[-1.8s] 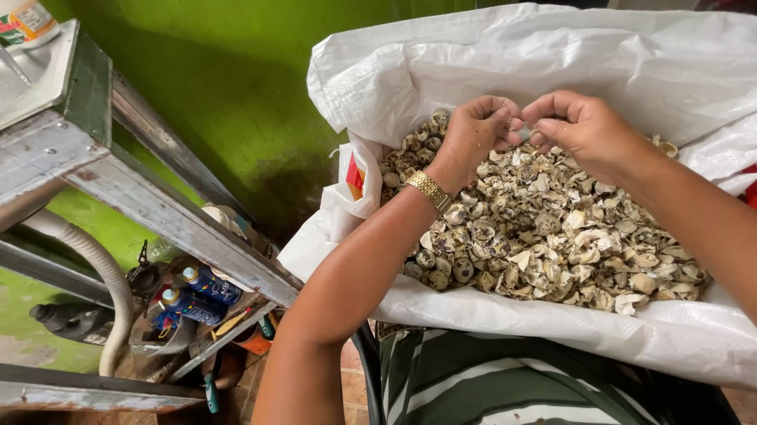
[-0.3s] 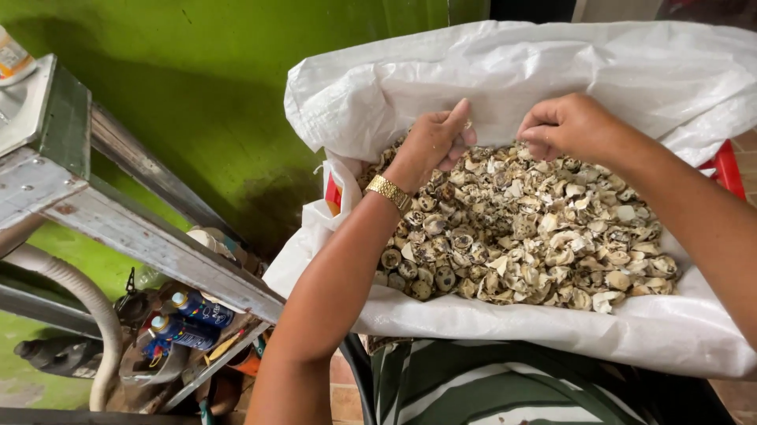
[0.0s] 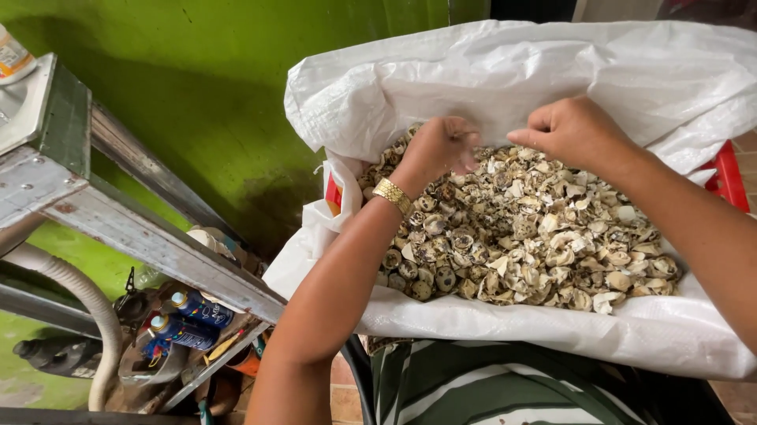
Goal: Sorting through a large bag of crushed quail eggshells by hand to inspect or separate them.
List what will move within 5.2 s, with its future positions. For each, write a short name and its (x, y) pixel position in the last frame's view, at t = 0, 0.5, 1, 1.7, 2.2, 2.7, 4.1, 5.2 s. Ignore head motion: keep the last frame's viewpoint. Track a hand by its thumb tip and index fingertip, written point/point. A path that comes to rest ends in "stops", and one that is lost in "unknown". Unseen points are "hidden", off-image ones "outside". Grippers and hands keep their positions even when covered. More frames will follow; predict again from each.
speckled quail eggshell: hidden (450, 180) (506, 124) (504, 136) (501, 129) (503, 142) (492, 127) (494, 127)
left hand: (477, 141)/(479, 142) (468, 127)/(475, 119) (521, 139)/(510, 105) (501, 143)/(507, 120) (494, 123)/(492, 147) (505, 140)/(507, 157) (482, 118)/(487, 134) (489, 137)/(491, 134)
right hand: (521, 137)/(540, 155) (459, 194)/(448, 187) (517, 98)/(504, 114) (506, 120)/(505, 134) (492, 141)/(505, 121) (499, 128)/(502, 137) (489, 143)/(487, 123) (509, 126)/(507, 133)

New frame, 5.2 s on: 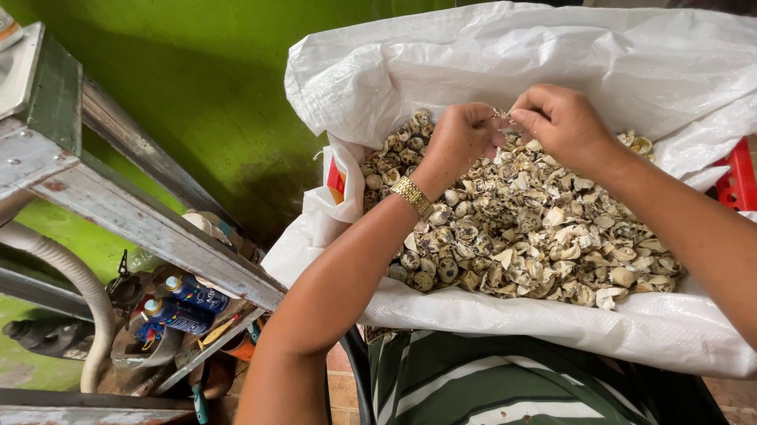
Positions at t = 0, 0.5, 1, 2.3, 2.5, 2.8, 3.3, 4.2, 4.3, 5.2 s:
speckled quail eggshell: (503, 116) (528, 103) hidden hidden hidden hidden hidden hidden hidden hidden
speckled quail eggshell: hidden hidden hidden hidden hidden (481, 185) (509, 112) (502, 130) (506, 130) (501, 124)
left hand: (497, 126)/(499, 123) (494, 111)/(506, 112) (490, 123)/(500, 120) (494, 103)/(479, 139) (497, 108)/(469, 140) (482, 121)/(493, 124) (522, 120)/(515, 99) (504, 114)/(511, 119) (504, 114)/(517, 122) (503, 117)/(508, 132)
right hand: (518, 115)/(516, 122) (531, 98)/(523, 102) (521, 119)/(513, 118) (499, 167)/(489, 158) (459, 236)/(462, 234) (486, 195)/(473, 189) (523, 96)/(505, 117) (497, 122)/(504, 121) (507, 118)/(515, 123) (503, 124)/(503, 124)

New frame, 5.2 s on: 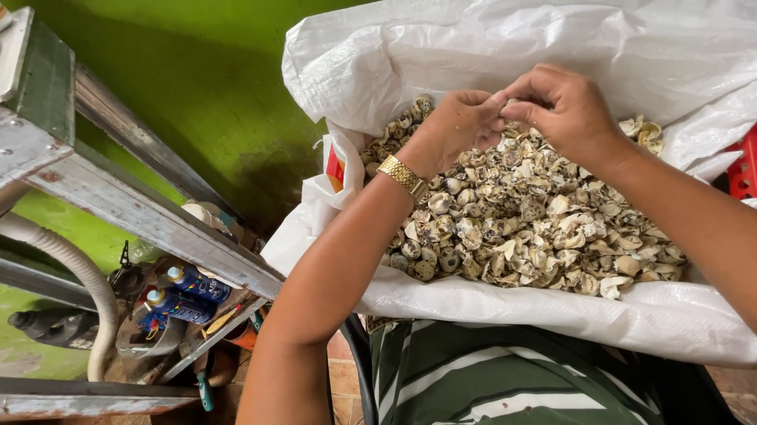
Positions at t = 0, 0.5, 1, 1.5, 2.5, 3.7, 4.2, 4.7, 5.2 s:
speckled quail eggshell: (505, 109) (512, 116) (516, 103) (532, 92) (519, 103) hidden hidden hidden hidden
speckled quail eggshell: hidden hidden hidden hidden hidden hidden hidden (506, 152) (516, 103)
left hand: (507, 101)/(513, 116) (510, 89)/(531, 117) (511, 100)/(519, 123) (512, 114)/(523, 115) (510, 105)/(514, 104) (492, 66)/(491, 96) (493, 107)/(496, 112) (474, 87)/(482, 101) (529, 116)/(533, 89)
right hand: (507, 108)/(507, 108) (518, 95)/(523, 115) (510, 106)/(507, 106) (538, 93)/(532, 85) (524, 102)/(511, 115) (508, 135)/(495, 143) (508, 194)/(494, 192) (507, 159)/(500, 164) (516, 99)/(521, 121)

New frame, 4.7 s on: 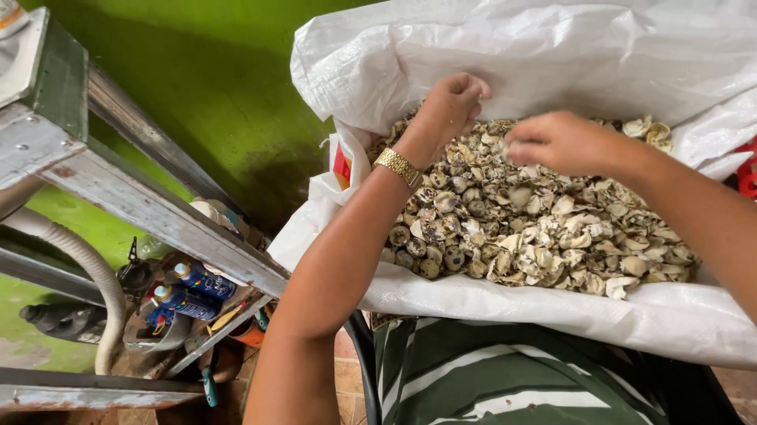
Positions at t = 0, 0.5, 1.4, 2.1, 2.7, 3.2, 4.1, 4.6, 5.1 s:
speckled quail eggshell: (509, 150) (518, 101) (485, 95) hidden hidden hidden hidden hidden hidden
cream speckled quail eggshell: hidden hidden hidden (515, 136) (516, 107) (522, 107) (507, 95) (511, 95) (519, 93)
left hand: (477, 85)/(485, 99) (532, 114)/(535, 87) (485, 82)/(487, 96) (490, 84)/(488, 112) (481, 82)/(493, 104) (489, 97)/(498, 114) (510, 104)/(510, 87) (516, 103)/(521, 86) (516, 87)/(511, 107)
right hand: (509, 157)/(502, 162) (519, 97)/(523, 119) (511, 126)/(497, 132) (511, 151)/(513, 151) (522, 114)/(511, 105) (519, 117)/(509, 108) (518, 97)/(504, 107) (519, 97)/(518, 110) (521, 85)/(511, 107)

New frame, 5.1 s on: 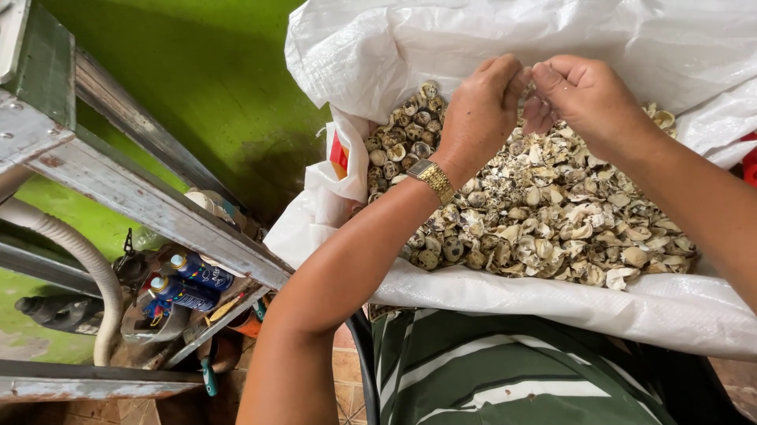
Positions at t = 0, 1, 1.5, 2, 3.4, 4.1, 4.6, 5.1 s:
cream speckled quail eggshell: (529, 80) (523, 83) (524, 84) (526, 84) hidden (489, 101) (490, 85) (501, 89)
left hand: (525, 73)/(520, 95) (521, 76)/(526, 105) (541, 82)/(528, 100) (521, 76)/(522, 112) (507, 90)/(512, 98) (494, 112)/(509, 93) (486, 61)/(502, 97) (499, 81)/(506, 95)
right hand: (530, 72)/(519, 95) (520, 84)/(520, 84) (539, 67)/(535, 103) (529, 83)/(527, 95) (529, 174)/(514, 160) stops

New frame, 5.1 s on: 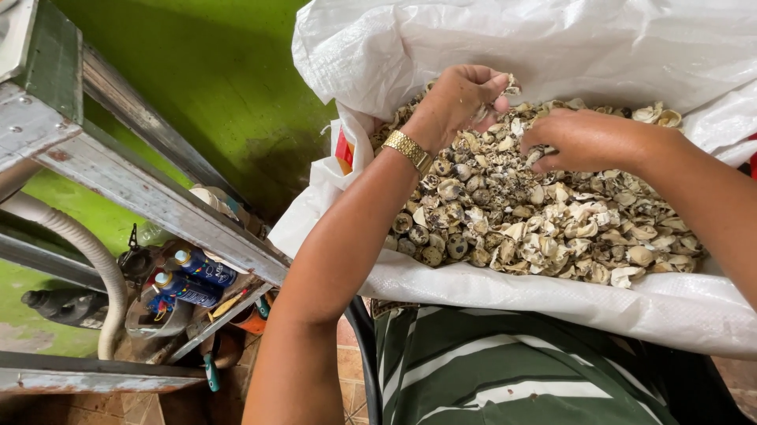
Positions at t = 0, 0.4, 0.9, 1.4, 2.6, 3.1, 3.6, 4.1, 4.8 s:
cream speckled quail eggshell: (509, 85) (491, 88) hidden hidden hidden hidden hidden hidden hidden
whitish cracked quail eggshell: (537, 155) (537, 155) (536, 154) (528, 114) (523, 87) (528, 85) (507, 90) (480, 70) hidden
left hand: (507, 77)/(513, 91) (493, 106)/(498, 80) (495, 79)/(498, 94) (515, 110)/(521, 109) (516, 83)/(524, 90) (534, 99)/(538, 104) (501, 101)/(513, 95) (491, 73)/(500, 86) (492, 99)/(520, 89)
right hand: (534, 175)/(523, 158) (534, 174)/(523, 159) (533, 175)/(522, 157) (520, 125)/(513, 114) (523, 103)/(523, 93) (524, 96)/(533, 100) (534, 99)/(524, 97) (502, 198)/(483, 178) (552, 181)/(523, 142)

